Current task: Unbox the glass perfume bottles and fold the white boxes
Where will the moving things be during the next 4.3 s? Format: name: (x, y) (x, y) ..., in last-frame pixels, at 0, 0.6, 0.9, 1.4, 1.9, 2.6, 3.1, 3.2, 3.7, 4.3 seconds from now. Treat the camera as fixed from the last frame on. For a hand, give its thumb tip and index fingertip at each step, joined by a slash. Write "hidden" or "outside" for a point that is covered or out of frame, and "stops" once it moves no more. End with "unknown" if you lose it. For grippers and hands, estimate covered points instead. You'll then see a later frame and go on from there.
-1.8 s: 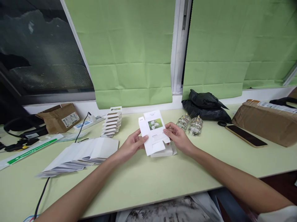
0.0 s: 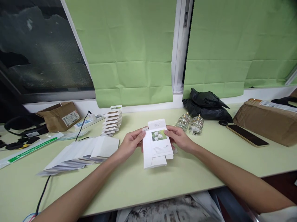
white carton with green flower print: (157, 143) (154, 132) (137, 108) (115, 103) (115, 108) (160, 116) (163, 117) (162, 117) (157, 118) (141, 120)
left hand: (146, 133)/(151, 130) (150, 136)/(144, 125) (133, 114)/(132, 110) (114, 105)/(112, 104) (113, 109)/(110, 108) (144, 110)/(142, 107) (166, 115)/(163, 114) (165, 114)/(161, 114) (158, 116)/(155, 113) (144, 121)/(139, 114)
right hand: (164, 132)/(161, 135) (163, 132)/(164, 133) (167, 127)/(167, 125) (166, 129)/(165, 126) (166, 130)/(164, 126) (168, 127)/(165, 126) (169, 126)/(168, 124) (170, 125)/(169, 124) (171, 125)/(170, 124) (167, 133)/(164, 134)

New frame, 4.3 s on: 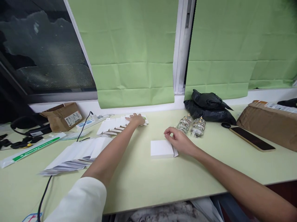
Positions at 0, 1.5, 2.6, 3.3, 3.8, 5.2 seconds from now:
white carton with green flower print: (142, 121) (129, 121) stops
plain white box: (162, 149) (162, 149) (155, 156) (150, 152) (150, 152) (125, 150)
round glass perfume bottle: hidden hidden hidden (169, 144) (179, 146) (174, 145)
clear bottle cap: hidden hidden hidden (178, 142) hidden (174, 136)
left hand: (145, 122)/(140, 115) (162, 158)/(158, 144) (147, 160)/(152, 152) (144, 154)/(147, 149) (151, 160)/(152, 143) (124, 149)/(126, 144)

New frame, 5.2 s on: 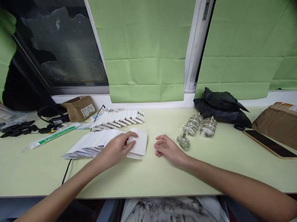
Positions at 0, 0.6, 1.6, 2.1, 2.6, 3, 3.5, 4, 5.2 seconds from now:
plain white box: (137, 142) (129, 138) (127, 140) stops
round glass perfume bottle: (184, 142) (184, 142) (169, 142) (170, 141) (168, 142) (167, 142) (166, 142) (166, 143) (162, 138)
clear bottle cap: (185, 133) (185, 133) (173, 134) (174, 130) (178, 138) stops
small silver bottle stopper: hidden hidden hidden hidden (171, 136) (170, 135) (170, 134) (171, 134) (183, 137)
left hand: (135, 141)/(136, 137) (134, 147)/(137, 144) (175, 149)/(173, 138) (172, 144)/(172, 141) (169, 146)/(171, 140) (169, 145)/(170, 141) (168, 145)/(168, 140) (168, 140)/(167, 141) (163, 136)/(164, 135)
right hand: (154, 145)/(156, 141) (157, 156)/(155, 155) (173, 137)/(172, 136) (173, 131)/(172, 130) (182, 139)/(176, 139) (181, 139)/(174, 137) (173, 136)/(169, 137) (174, 137)/(171, 137) (188, 138)/(187, 138)

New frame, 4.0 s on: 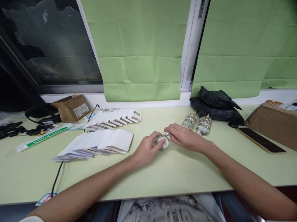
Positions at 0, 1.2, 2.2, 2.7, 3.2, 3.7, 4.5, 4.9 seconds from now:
round glass perfume bottle: (161, 142) (158, 137) (180, 150) (200, 134) stops
clear bottle cap: (175, 138) (175, 138) (175, 138) (175, 138) (175, 138) (175, 138) (192, 138) (195, 137)
small silver bottle stopper: (167, 133) (179, 136) (182, 142) (183, 145) (183, 145) hidden hidden hidden
left hand: (164, 139)/(163, 140) (159, 135)/(160, 134) (174, 155)/(176, 144) (162, 138)/(164, 134) (161, 139)/(163, 136) (161, 139)/(162, 135) stops
right hand: (170, 136)/(167, 136) (184, 136)/(183, 137) (187, 151)/(188, 148) (203, 134)/(208, 136) (203, 133)/(206, 130) (181, 143)/(179, 141) (197, 144)/(190, 140) (199, 140)/(196, 139)

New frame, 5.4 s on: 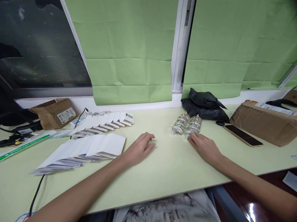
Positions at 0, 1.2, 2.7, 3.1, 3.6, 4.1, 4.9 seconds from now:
left hand: (153, 144)/(155, 140) (146, 147)/(142, 147) (143, 146)/(148, 149) (144, 145)/(150, 148) (143, 144)/(148, 146) stops
right hand: (191, 140)/(192, 141) (166, 143)/(170, 147) (169, 143)/(165, 146) (169, 142)/(164, 144) stops

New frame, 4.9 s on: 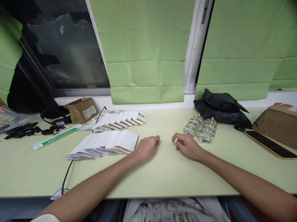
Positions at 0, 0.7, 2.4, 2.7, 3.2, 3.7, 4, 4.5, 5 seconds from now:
white carton with green flower print: (140, 117) (140, 117) hidden (141, 119) (143, 118) (159, 125) (165, 136) stops
right hand: (180, 143)/(173, 143) (179, 143)/(173, 143) (170, 152)/(164, 139) (170, 151)/(165, 139) unknown

